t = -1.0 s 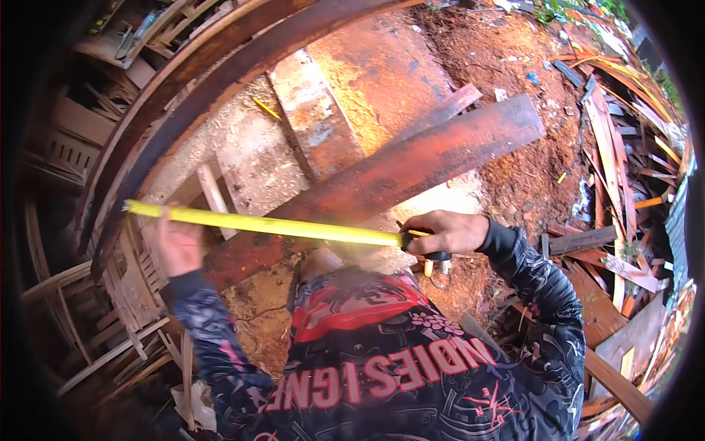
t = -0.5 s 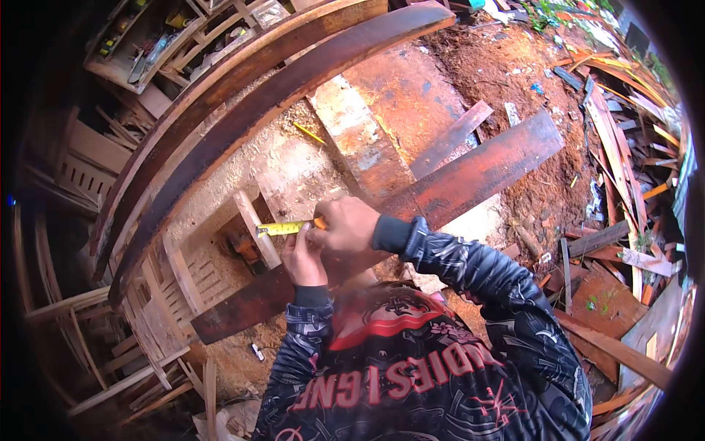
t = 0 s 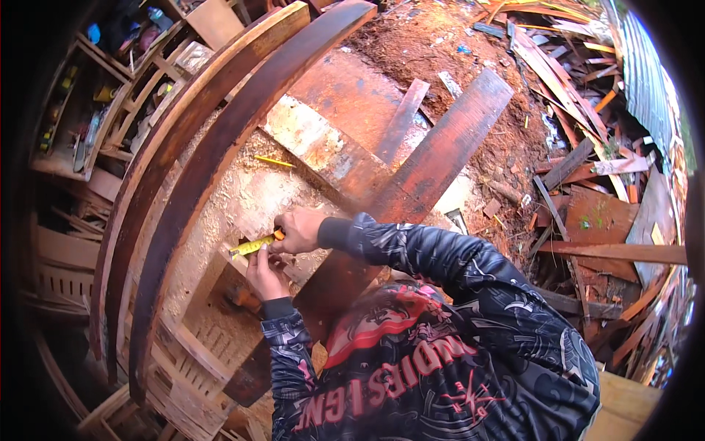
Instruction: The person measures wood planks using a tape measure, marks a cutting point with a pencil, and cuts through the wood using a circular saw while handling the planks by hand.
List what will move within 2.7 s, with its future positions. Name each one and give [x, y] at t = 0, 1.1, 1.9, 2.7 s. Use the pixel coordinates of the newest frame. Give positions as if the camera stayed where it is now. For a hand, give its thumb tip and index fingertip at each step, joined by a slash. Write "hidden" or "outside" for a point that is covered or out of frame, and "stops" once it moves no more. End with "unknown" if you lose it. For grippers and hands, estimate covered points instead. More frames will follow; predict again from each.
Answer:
orange and black tape measure with yellow blade: [273, 238] [287, 189] stops
orange and silver circular saw: [473, 241] [473, 241] [448, 240] [469, 240]
left hand: [262, 246]/[265, 242] [368, 219]/[347, 212] [361, 227]/[336, 217] [373, 214]/[354, 209]
right hand: [275, 245]/[287, 234] [486, 259]/[480, 262] [447, 250]/[452, 256] [472, 246]/[475, 249]

